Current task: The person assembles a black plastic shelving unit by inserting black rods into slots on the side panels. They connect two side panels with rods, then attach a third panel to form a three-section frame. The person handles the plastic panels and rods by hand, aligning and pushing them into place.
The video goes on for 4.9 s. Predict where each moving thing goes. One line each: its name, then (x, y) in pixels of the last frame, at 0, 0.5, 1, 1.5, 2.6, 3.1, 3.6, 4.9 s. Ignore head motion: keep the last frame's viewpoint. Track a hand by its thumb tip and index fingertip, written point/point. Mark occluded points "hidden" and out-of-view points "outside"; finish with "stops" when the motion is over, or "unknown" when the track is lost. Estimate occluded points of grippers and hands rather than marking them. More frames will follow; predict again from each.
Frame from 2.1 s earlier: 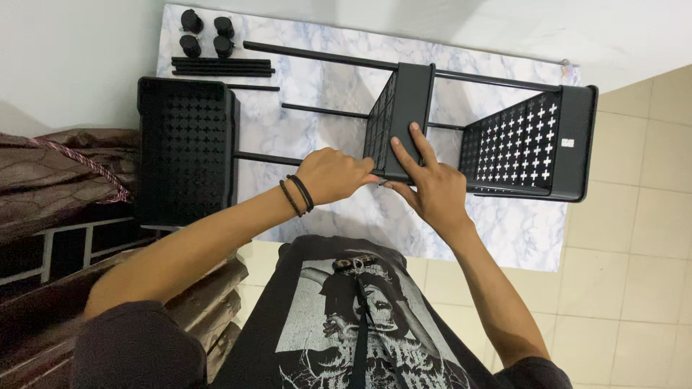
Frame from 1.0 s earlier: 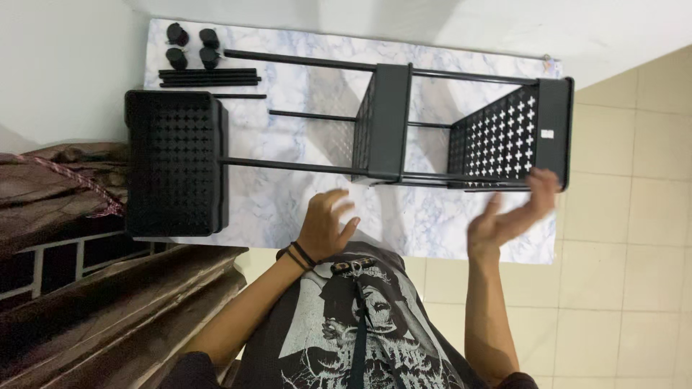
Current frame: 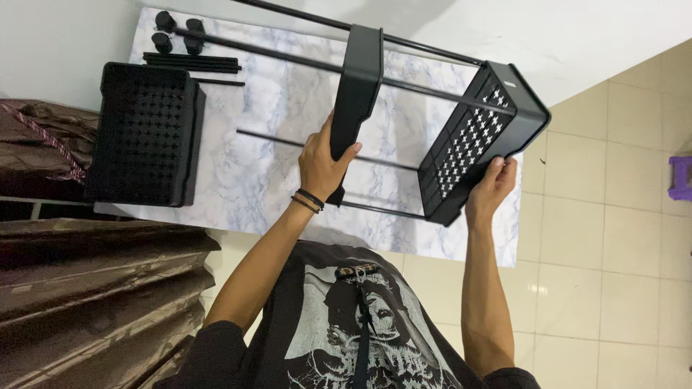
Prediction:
black two-basket shelf frame: (405, 130) (398, 140) (396, 144) (394, 147) (412, 153) (412, 153) (412, 153) (441, 167)
black rod: (191, 68) (191, 68) (191, 68) (191, 68) (191, 68) (197, 81) (200, 80) (321, 208)
left hand: (358, 146)/(332, 109) (366, 116)/(342, 105) (371, 116)/(346, 112) (370, 117)/(345, 112) (214, 124)/(220, 121) (212, 115)/(219, 113) (210, 117)/(217, 116) (349, 217)/(345, 211)
right hand: (499, 158)/(493, 172) (491, 125)/(482, 132) (482, 125)/(475, 136) (478, 127)/(476, 132) (261, 111)/(261, 103) (256, 97)/(256, 89) (258, 95)/(259, 89) (406, 205)/(421, 189)

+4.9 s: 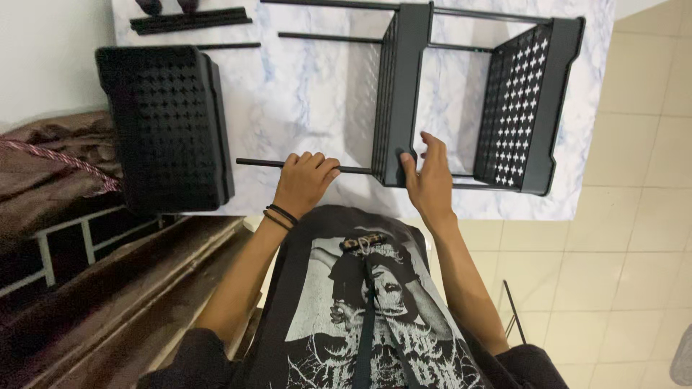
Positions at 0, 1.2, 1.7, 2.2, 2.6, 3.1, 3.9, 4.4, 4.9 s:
black rod: (304, 166) (311, 177) (314, 181) (314, 180) stops
left hand: (340, 172)/(336, 165) (355, 177)/(338, 188) (358, 190)/(347, 183) (366, 178)/(346, 186) (362, 190)/(351, 180) (370, 177)/(348, 185) (371, 173)/(343, 176) (370, 189)/(353, 179) (330, 171)/(309, 191)
right hand: (405, 154)/(423, 133) (372, 197)/(385, 143) stops

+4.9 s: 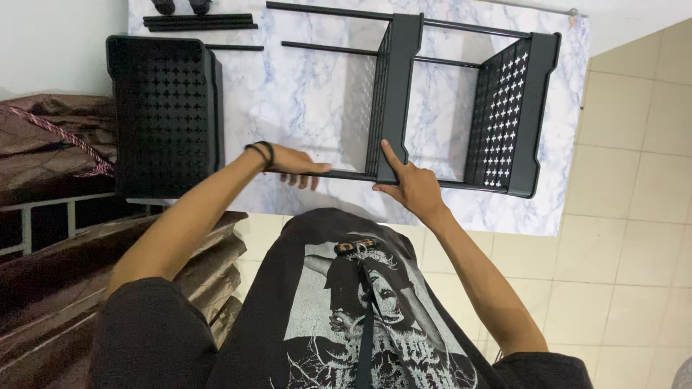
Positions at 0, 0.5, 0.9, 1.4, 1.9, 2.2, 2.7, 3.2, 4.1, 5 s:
black two-basket shelf frame: (440, 107) (444, 106) (445, 105) (444, 107) (443, 105) (444, 105) (439, 106) (441, 106) (452, 106) (459, 115)
black rod: (319, 173) (317, 171) (319, 171) (320, 172) (320, 174) (321, 172) (317, 170) (318, 172) (329, 172) (349, 178)
left hand: (329, 169)/(308, 190) (311, 169)/(282, 178) (308, 179)/(290, 173) (338, 172)/(315, 187) (365, 184)/(355, 181) (365, 183)/(352, 175) (368, 177)/(357, 187) (367, 183)/(357, 175) (335, 178)/(331, 172) (259, 156)/(252, 141)
right hand: (373, 193)/(386, 140) (374, 192)/(387, 139) (374, 192)/(388, 139) (375, 192)/(389, 138) (375, 192)/(389, 138) (374, 192)/(388, 138) (373, 191)/(387, 138) (373, 193)/(386, 139) (383, 188)/(396, 137) (384, 153)/(410, 114)

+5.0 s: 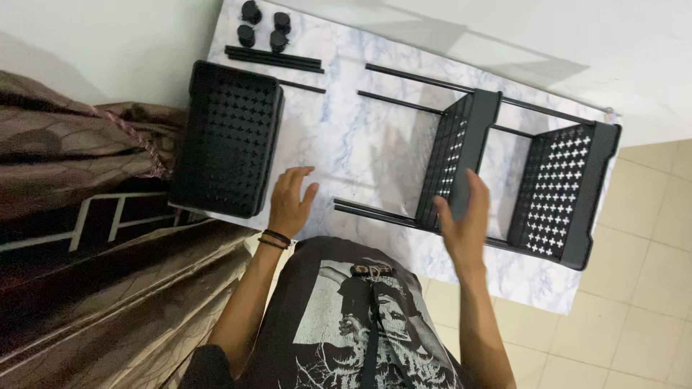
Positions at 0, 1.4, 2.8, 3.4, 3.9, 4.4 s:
black perforated plastic basket: (226, 138) (245, 142) (293, 128) (317, 130) (326, 129) (331, 130)
left hand: (316, 186)/(311, 171) (198, 163)/(192, 156) (295, 154)/(264, 128) (321, 153)/(295, 130) (329, 152)/(307, 127) (333, 153)/(311, 128)
right hand: (434, 203)/(465, 174) (272, 174)/(277, 165) (447, 170)/(476, 153) (450, 171)/(481, 152) stops

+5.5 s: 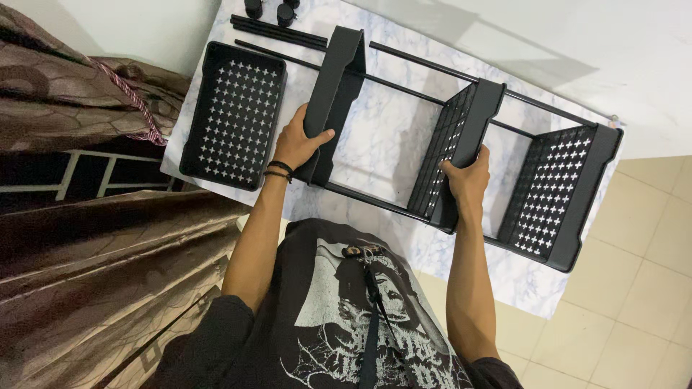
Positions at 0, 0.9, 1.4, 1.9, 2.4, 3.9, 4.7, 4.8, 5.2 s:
right hand: (443, 164)/(474, 146) (447, 152)/(491, 140) (368, 220)/(370, 212) (360, 195)/(357, 189) stops

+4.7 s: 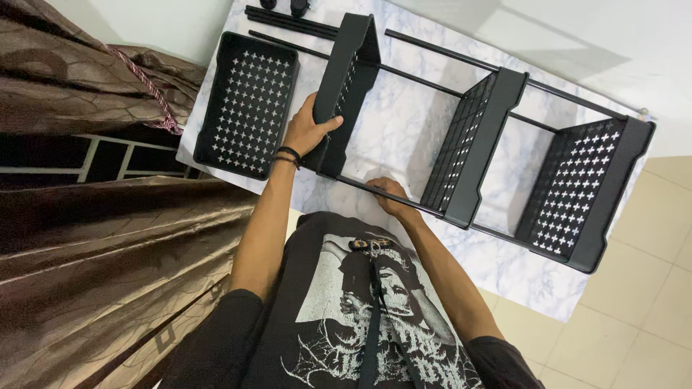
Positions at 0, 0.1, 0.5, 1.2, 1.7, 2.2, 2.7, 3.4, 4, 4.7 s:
black two-basket shelf frame: (517, 165) (517, 166) (517, 165) (519, 165) (520, 162) (520, 162) (520, 162) (514, 184) (513, 175) (518, 176)
black rod: (441, 51) (441, 51) (441, 51) (441, 51) (441, 51) (441, 51) (441, 51) (441, 51) (441, 51) (448, 64)
black perforated plastic basket: (344, 97) (344, 97) (345, 99) (350, 101) (348, 99) (350, 103) (346, 119) (341, 123) stops
left hand: (341, 121)/(324, 94) (340, 122)/(323, 94) (345, 128)/(327, 97) (350, 131)/(327, 97) (352, 131)/(328, 96) (349, 109)/(333, 99) (356, 64)/(349, 57) (361, 73)/(356, 64) (359, 71)/(352, 66) (363, 74)/(360, 69)
right hand: (373, 188)/(368, 185) (373, 189)/(368, 185) (374, 190)/(367, 186) (375, 190)/(370, 186) (377, 197)/(377, 181) (416, 187)/(410, 179) (407, 104)/(411, 89) (405, 96)/(403, 90) (392, 87)/(393, 85) (417, 62)/(416, 58)

